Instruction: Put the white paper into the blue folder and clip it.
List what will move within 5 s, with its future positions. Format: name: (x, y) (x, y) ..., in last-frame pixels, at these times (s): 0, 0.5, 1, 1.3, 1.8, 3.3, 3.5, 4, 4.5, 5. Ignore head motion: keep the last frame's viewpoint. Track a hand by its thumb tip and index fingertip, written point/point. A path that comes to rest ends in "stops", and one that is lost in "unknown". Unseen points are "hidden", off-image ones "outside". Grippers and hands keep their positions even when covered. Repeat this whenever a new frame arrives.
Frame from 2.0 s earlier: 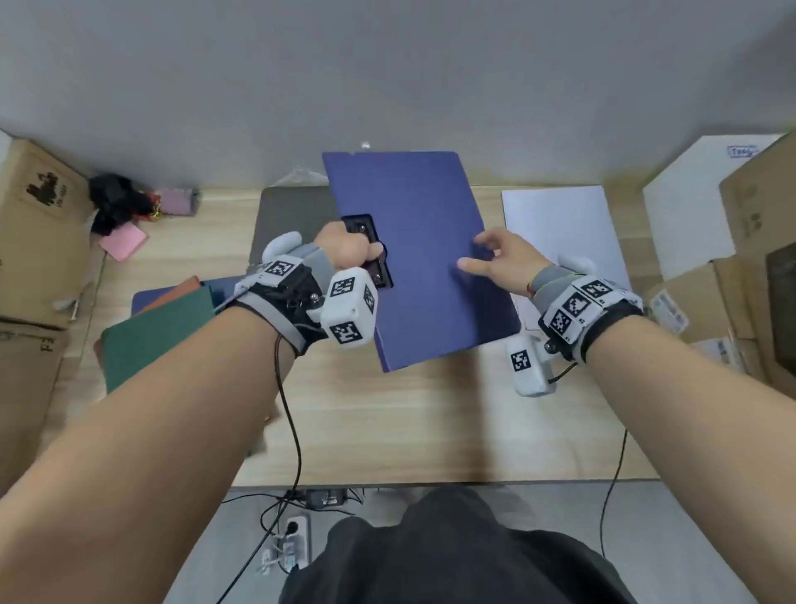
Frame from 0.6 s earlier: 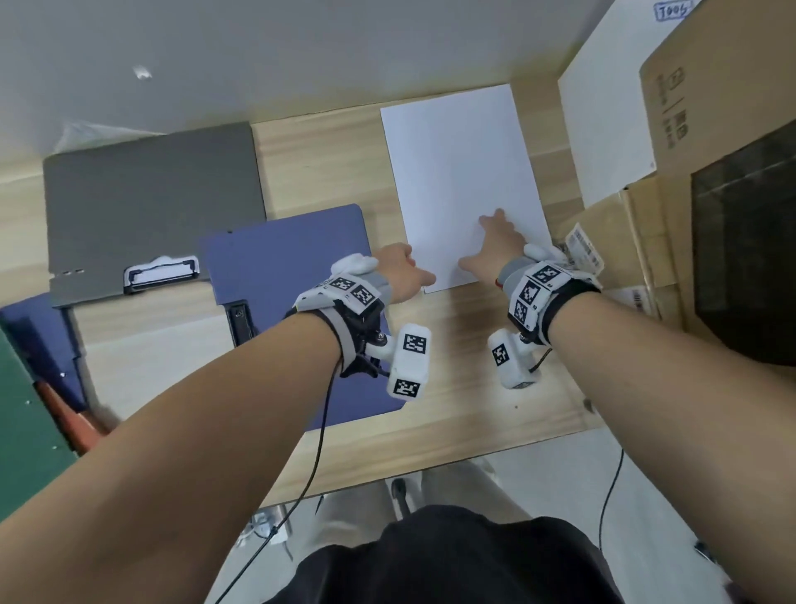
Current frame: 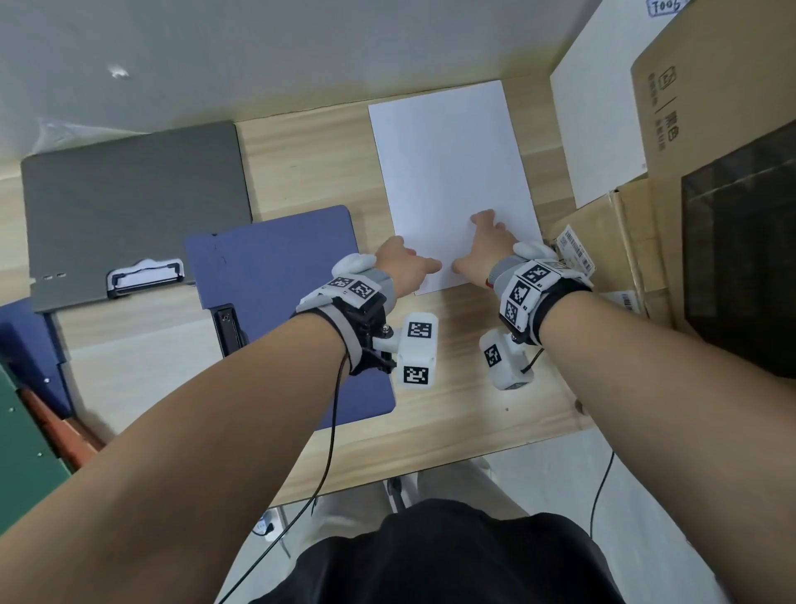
blue clip folder: (290, 305) (290, 305) (290, 305) (290, 305) (290, 305) (296, 342) (286, 348) (223, 418) (141, 469) (210, 443)
white paper sheet: (454, 183) (454, 183) (455, 183) (456, 184) (418, 148) (449, 238) (442, 232) (313, 261) (273, 315) (308, 306)
left hand: (437, 260)/(398, 244) (437, 254)/(391, 237) (436, 251)/(402, 231) (436, 241)/(418, 232) (354, 250)/(355, 220) (318, 281)/(287, 229) (332, 238)/(276, 239) (98, 258)/(106, 233) outside (38, 386)/(36, 354)
right hand: (461, 264)/(481, 218) (461, 266)/(477, 223) (458, 268)/(479, 217) (457, 266)/(475, 220) (452, 194)/(488, 190) (493, 262)/(490, 261) (483, 255)/(480, 258) (373, 269)/(371, 279) (320, 315)/(326, 309) (351, 315)/(361, 310)

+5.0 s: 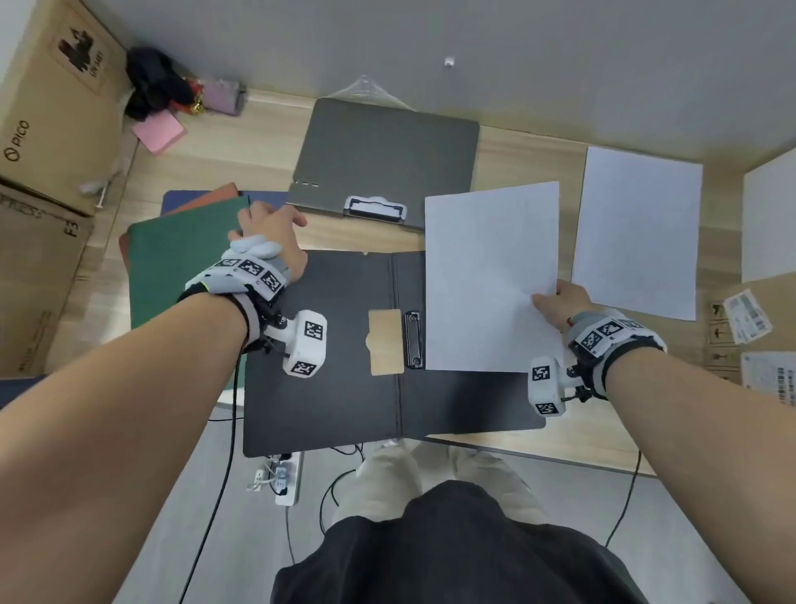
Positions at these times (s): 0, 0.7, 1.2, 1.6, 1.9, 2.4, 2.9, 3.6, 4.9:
blue clip folder: (396, 349) (393, 330) (393, 330) (393, 330) (393, 330) (393, 330) (393, 330) (393, 330) (399, 335)
white paper sheet: (493, 278) (485, 326) (478, 329) (470, 332) (468, 339) stops
left hand: (297, 252)/(306, 229) (420, 339)/(391, 307) (424, 334)/(399, 315) (413, 336)/(404, 315) (412, 334)/(403, 313) (414, 333)/(402, 313) (428, 333)/(405, 313) (418, 335)/(397, 316) (334, 321)/(271, 289)
right hand: (537, 295)/(538, 297) (521, 329)/(526, 336) (502, 335)/(510, 332) (492, 344)/(500, 338) (492, 348)/(499, 340) (488, 346)/(499, 349) (490, 348)/(498, 346) (487, 344)/(504, 345) (427, 312)/(433, 303)

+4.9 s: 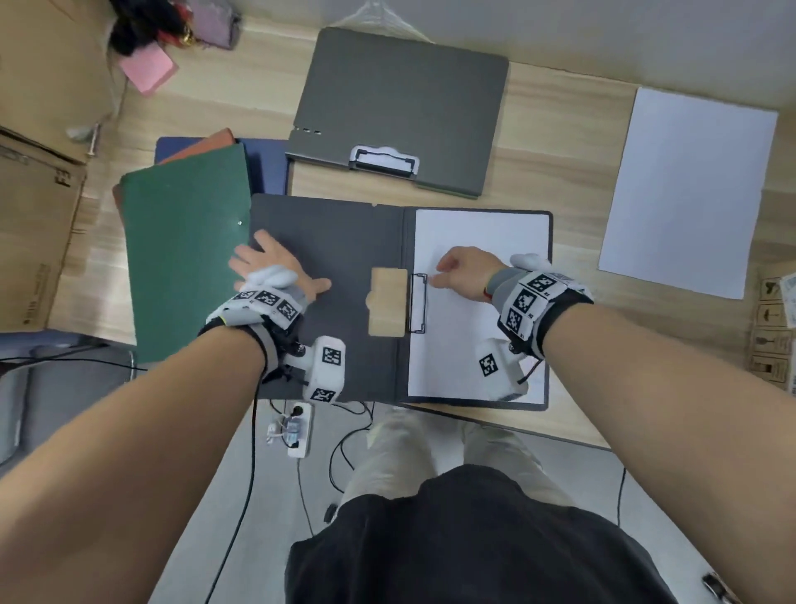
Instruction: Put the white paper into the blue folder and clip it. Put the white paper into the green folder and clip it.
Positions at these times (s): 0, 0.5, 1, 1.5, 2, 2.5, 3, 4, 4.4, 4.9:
blue clip folder: (400, 303) (385, 293) (488, 312) (478, 313) (458, 200) (381, 130) (386, 103) (396, 104) stops
left hand: (331, 285)/(264, 248) (302, 202)/(267, 220) (468, 236)/(431, 254) (467, 256)/(414, 255) (386, 131)/(373, 133) (325, 175)/(302, 173) (334, 149)/(334, 156) (356, 153)/(352, 162) (498, 178)/(500, 183) (639, 240)/(589, 221)
right hand: (432, 279)/(440, 268) (427, 276)/(442, 278) (575, 184)/(530, 229) (533, 272)/(538, 272) (532, 206)/(532, 224) (473, 157)/(478, 160) (466, 124)/(473, 139) (479, 140)/(488, 147) (622, 174)/(640, 166) (667, 247)/(666, 225)

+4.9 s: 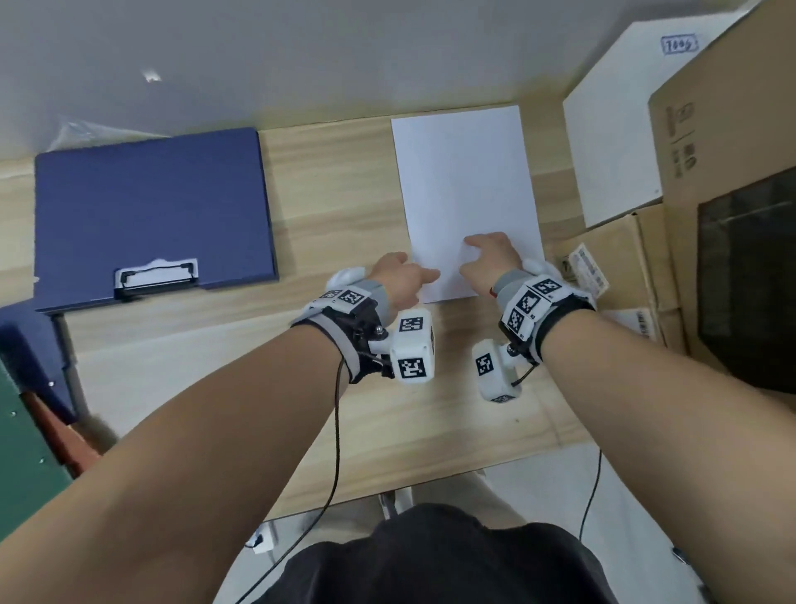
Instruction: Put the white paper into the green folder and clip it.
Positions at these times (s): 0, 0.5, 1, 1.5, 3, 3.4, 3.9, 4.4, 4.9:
green clip folder: (25, 455) (25, 455) (25, 455) (25, 455) (25, 455) (4, 438) outside outside (5, 282)
white paper sheet: (466, 202) (468, 199) (474, 199) (463, 201) (187, 317) (186, 349) (213, 351) (231, 353) (266, 273)
left hand: (438, 273)/(400, 259) (447, 257)/(434, 245) (453, 252)/(425, 272) (436, 270)/(402, 267) (12, 459)/outside (56, 441)/outside unknown
right hand: (473, 262)/(470, 236) (474, 263)/(468, 237) (454, 235)/(457, 253) (463, 262)/(466, 267) (173, 306)/(183, 308) (156, 335)/(172, 334) (196, 336)/(203, 337) (220, 340)/(230, 335) (260, 274)/(297, 262)

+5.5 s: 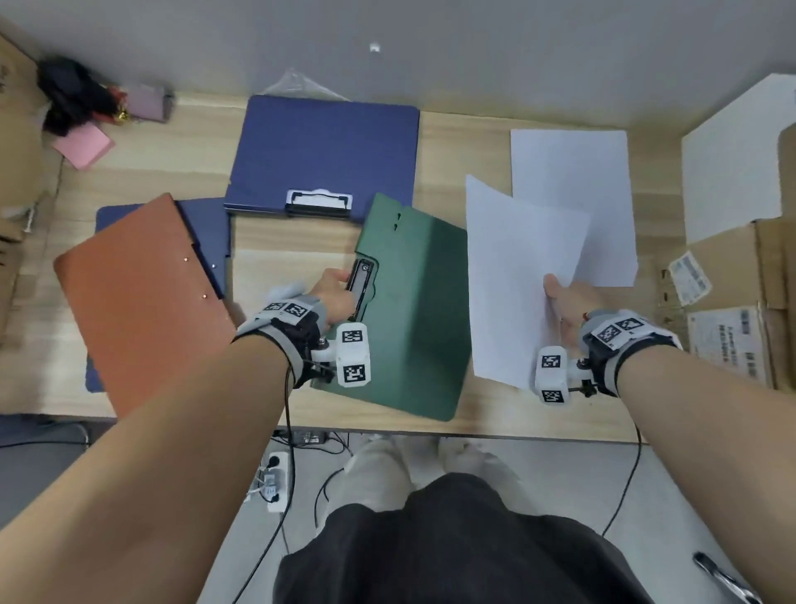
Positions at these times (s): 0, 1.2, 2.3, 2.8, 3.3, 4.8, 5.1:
green clip folder: (404, 309) (427, 343) (422, 340) (395, 334) (353, 327) stops
white paper sheet: (520, 286) (547, 312) (488, 274) (486, 308) (460, 298) (444, 317) (436, 319)
left hand: (359, 291)/(349, 284) (435, 321)/(441, 254) (443, 238)/(403, 217) (340, 207)/(342, 158) (237, 270)/(237, 232) (384, 320)/(369, 315) (381, 320)/(366, 306)
right hand: (551, 277)/(547, 295) (584, 297)/(577, 304) (510, 259)/(485, 265) (533, 273)/(536, 297) (508, 276)/(517, 286) (481, 301)/(486, 304) (475, 302)/(480, 303)

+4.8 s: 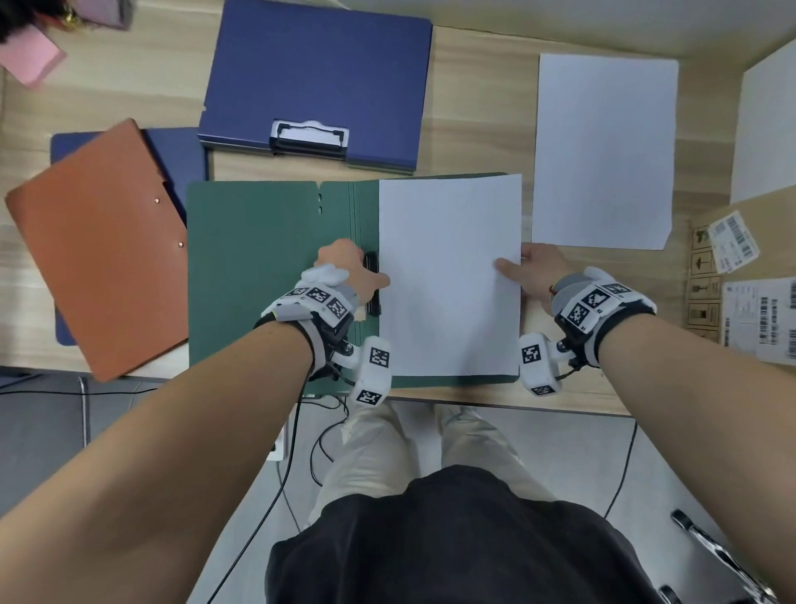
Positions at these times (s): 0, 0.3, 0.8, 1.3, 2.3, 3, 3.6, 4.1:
green clip folder: (354, 280) (354, 280) (354, 280) (354, 280) (354, 280) (347, 284) (382, 273) (442, 293)
left hand: (382, 277)/(365, 271) (379, 277)/(362, 261) (380, 275)/(360, 260) (384, 276)/(365, 263) (382, 271)/(347, 258) (243, 252)/(172, 246) (376, 142)/(347, 197) (409, 275)/(358, 249)
right hand: (492, 259)/(496, 263) (484, 260)/(490, 261) (478, 260)/(487, 265) (479, 257)/(483, 258) (452, 253)/(455, 251) (378, 254)/(385, 238) (400, 161)/(398, 198) (509, 257)/(511, 260)

